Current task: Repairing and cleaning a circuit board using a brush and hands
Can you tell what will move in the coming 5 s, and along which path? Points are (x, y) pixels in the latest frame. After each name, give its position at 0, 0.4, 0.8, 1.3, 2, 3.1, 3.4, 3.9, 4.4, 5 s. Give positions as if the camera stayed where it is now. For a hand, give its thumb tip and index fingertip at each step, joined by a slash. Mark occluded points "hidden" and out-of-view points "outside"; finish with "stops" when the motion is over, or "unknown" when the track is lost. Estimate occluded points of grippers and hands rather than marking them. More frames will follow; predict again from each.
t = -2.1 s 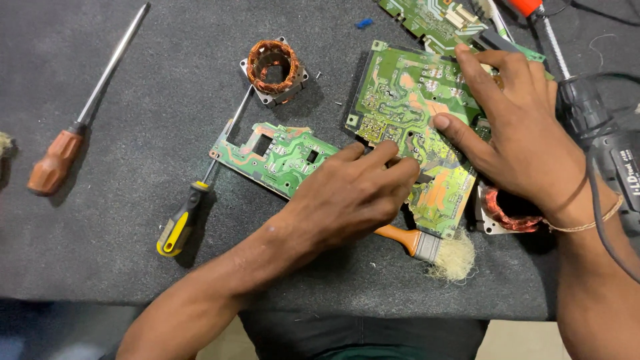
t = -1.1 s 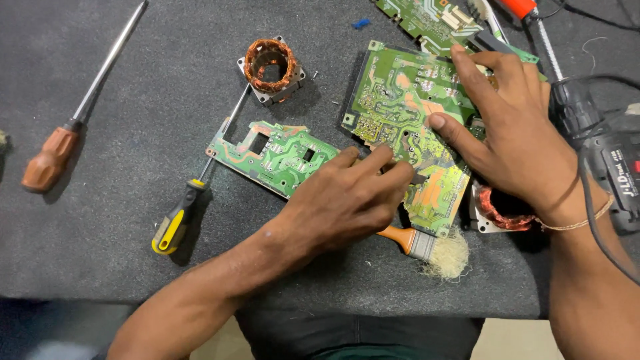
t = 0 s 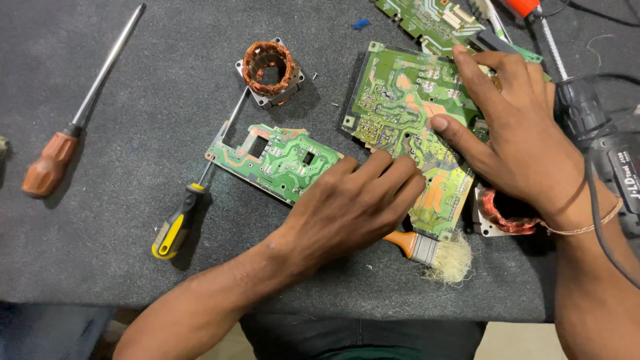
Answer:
left hand: (404, 180)/(397, 193) (410, 181)/(402, 196) (408, 189)/(407, 193) (408, 186)/(407, 191) (408, 185)/(404, 192) (414, 183)/(408, 194) (417, 181)/(411, 194) (418, 181)/(406, 196) (414, 182)/(407, 195) (420, 182)/(409, 196)

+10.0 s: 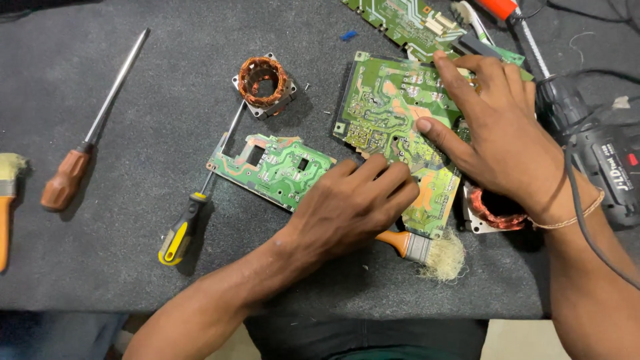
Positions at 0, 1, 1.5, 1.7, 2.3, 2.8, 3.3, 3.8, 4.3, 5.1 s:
left hand: (405, 188)/(397, 193) (408, 182)/(401, 191) (407, 179)/(402, 191) (407, 183)/(402, 193) (407, 180)/(403, 192) (408, 177)/(403, 191) (408, 178)/(404, 192) (409, 179)/(405, 193) (407, 172)/(404, 186) (398, 178)/(388, 187)

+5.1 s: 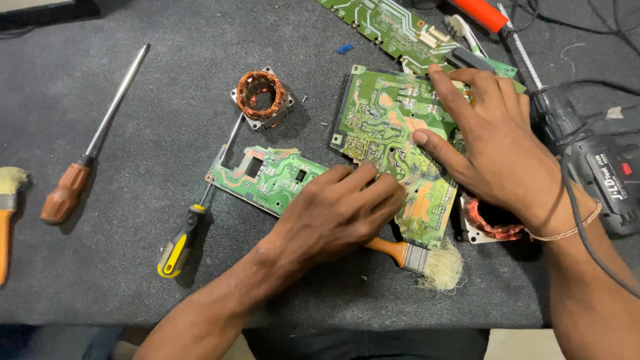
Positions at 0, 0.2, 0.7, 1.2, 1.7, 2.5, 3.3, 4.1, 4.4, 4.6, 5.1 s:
left hand: (394, 191)/(385, 200) (393, 190)/(387, 195) (402, 193)/(388, 203) (398, 194)/(391, 201) (400, 193)/(386, 207) (401, 192)/(387, 207) (400, 192)/(391, 205) (393, 196)/(386, 199) (394, 193)/(388, 196) (396, 195)/(389, 200) (408, 190)/(396, 201)

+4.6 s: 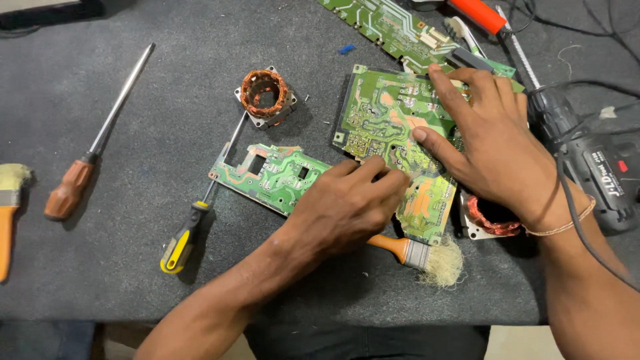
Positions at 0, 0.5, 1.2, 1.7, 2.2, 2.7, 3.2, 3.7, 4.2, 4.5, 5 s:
small dark scraper blade: hidden hidden hidden hidden hidden hidden hidden hidden (362, 171) (356, 170) (391, 171)
left hand: (398, 191)/(391, 195) (410, 185)/(398, 196) (399, 188)/(390, 194) (405, 192)/(396, 203) (393, 176)/(393, 177) (352, 151)/(366, 136) (351, 168)/(367, 152) (367, 174)/(367, 178) (377, 179)/(348, 173) (369, 184)/(341, 174) (386, 173)/(366, 178)

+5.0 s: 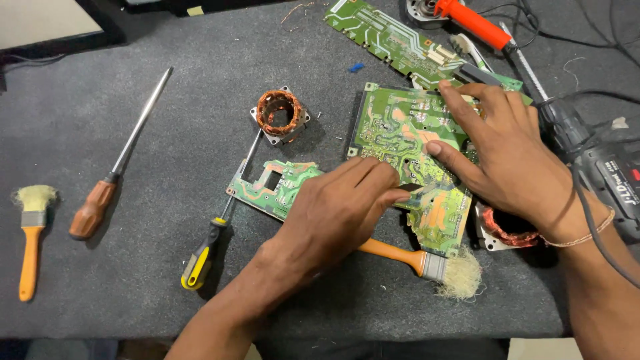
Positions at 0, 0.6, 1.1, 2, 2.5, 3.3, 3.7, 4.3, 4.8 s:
small dark scraper blade: (409, 187) (405, 201) (402, 203) (397, 202) hidden hidden hidden hidden hidden
left hand: (405, 189)/(385, 194) (401, 207)/(389, 200) (403, 218)/(387, 200) (393, 213)/(381, 203) (385, 209)/(386, 212) (402, 220)/(396, 225) (414, 224)/(404, 231) (416, 222)/(407, 228) (419, 222)/(408, 228)

